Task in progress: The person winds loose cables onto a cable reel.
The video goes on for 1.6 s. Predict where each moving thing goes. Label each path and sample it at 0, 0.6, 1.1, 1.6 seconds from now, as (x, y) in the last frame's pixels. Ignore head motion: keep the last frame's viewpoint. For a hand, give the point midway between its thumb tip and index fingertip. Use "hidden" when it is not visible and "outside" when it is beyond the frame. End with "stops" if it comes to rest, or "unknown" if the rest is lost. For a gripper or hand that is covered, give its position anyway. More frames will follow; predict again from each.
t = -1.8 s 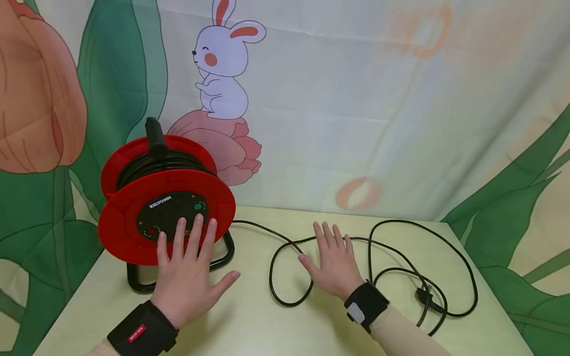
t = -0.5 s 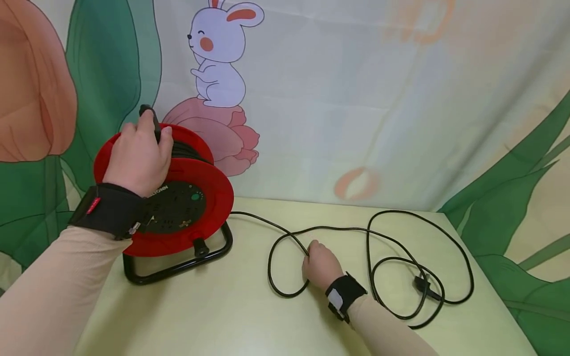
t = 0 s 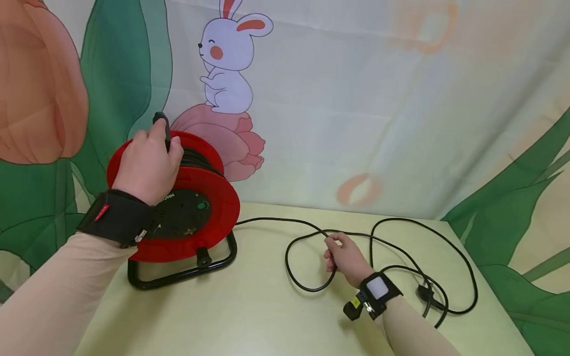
red cable reel: (176, 203) (193, 208) (206, 210) (207, 211)
black power cable with plug: (374, 265) (383, 261) stops
left hand: (177, 135) (196, 140) (209, 157) (210, 149)
right hand: (315, 234) (333, 232) (337, 234) (339, 237)

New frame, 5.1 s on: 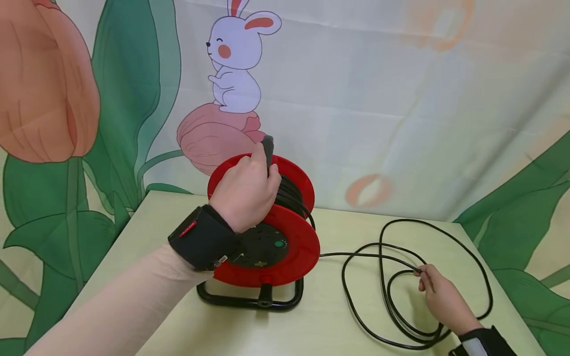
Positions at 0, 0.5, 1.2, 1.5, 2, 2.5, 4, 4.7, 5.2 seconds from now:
red cable reel: (263, 227) (277, 230) (270, 227) stops
black power cable with plug: (403, 272) (404, 272) (405, 272) (406, 271) (408, 272) (409, 272) (415, 277) stops
left hand: (267, 164) (278, 172) (270, 289) (284, 284) (275, 282) (254, 281) (220, 259) (221, 242) (233, 232)
right hand: (396, 262) (403, 263) (402, 263) (404, 266) (418, 264) (411, 262) (428, 268) (404, 262) (390, 260)

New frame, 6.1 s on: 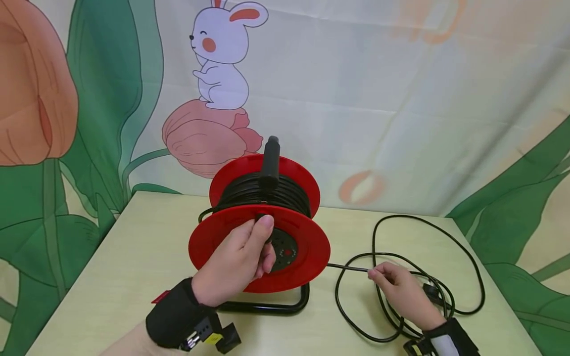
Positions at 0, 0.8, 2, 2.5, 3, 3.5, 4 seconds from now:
black power cable with plug: (404, 272) (412, 272) (427, 277) stops
left hand: (268, 229) (277, 230) (287, 235) (305, 243) (317, 255) stops
right hand: (353, 264) (409, 272) (427, 267) (418, 267) (401, 270) (411, 262) (409, 264)

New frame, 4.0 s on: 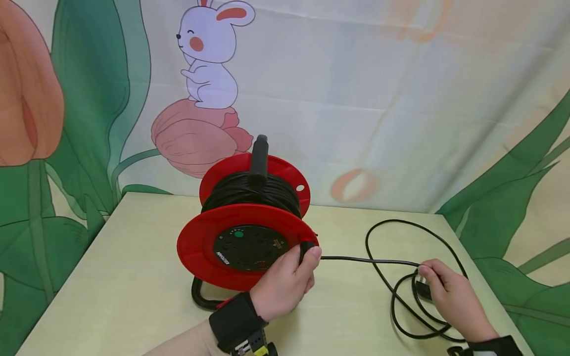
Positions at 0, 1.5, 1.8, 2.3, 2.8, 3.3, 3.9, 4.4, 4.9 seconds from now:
black power cable with plug: (412, 274) (411, 270) (412, 269) (417, 269) (421, 269) (431, 276) (426, 276) (421, 277) (416, 277)
left hand: (308, 253) (256, 292) (253, 292) (252, 291) (250, 290) (250, 288) (231, 281) (218, 276) (207, 268)
right hand: (398, 260) (378, 254) (382, 256) (391, 282) (426, 248) (440, 241) (426, 248) (410, 256) (394, 259)

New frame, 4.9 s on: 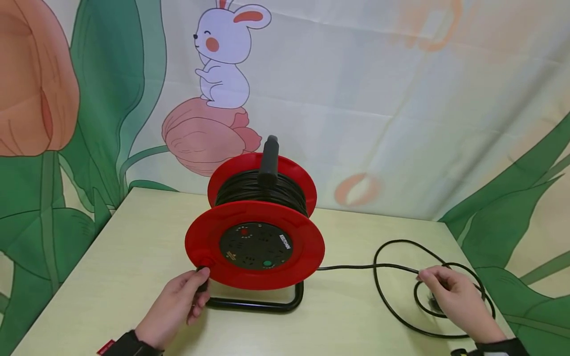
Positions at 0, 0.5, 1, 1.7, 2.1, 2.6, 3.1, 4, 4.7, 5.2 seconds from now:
black power cable with plug: (419, 283) (416, 281) (415, 282) (436, 292) (437, 295) (422, 291) (410, 286) (405, 287) stops
left hand: (212, 265) (204, 251) (202, 246) (202, 248) (208, 237) (221, 228) (246, 224) (286, 234) (306, 243) (315, 267)
right hand: (398, 264) (376, 266) (381, 277) (447, 266) (436, 267) (416, 261) (398, 260) (381, 260) (377, 262) (381, 266)

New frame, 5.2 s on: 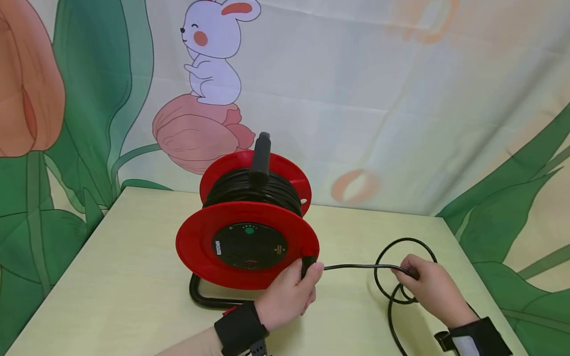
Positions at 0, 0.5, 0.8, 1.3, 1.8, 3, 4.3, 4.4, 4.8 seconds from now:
black power cable with plug: (398, 281) (403, 277) (411, 272) (416, 266) (420, 269) (406, 282) (423, 273) (422, 272) (408, 276)
left hand: (309, 266) (290, 282) (279, 286) (259, 289) (245, 288) (215, 275) (212, 274) (210, 271) (198, 262)
right hand: (377, 263) (388, 255) (391, 244) (399, 251) (415, 257) (389, 265) (419, 263) (415, 263) (398, 263)

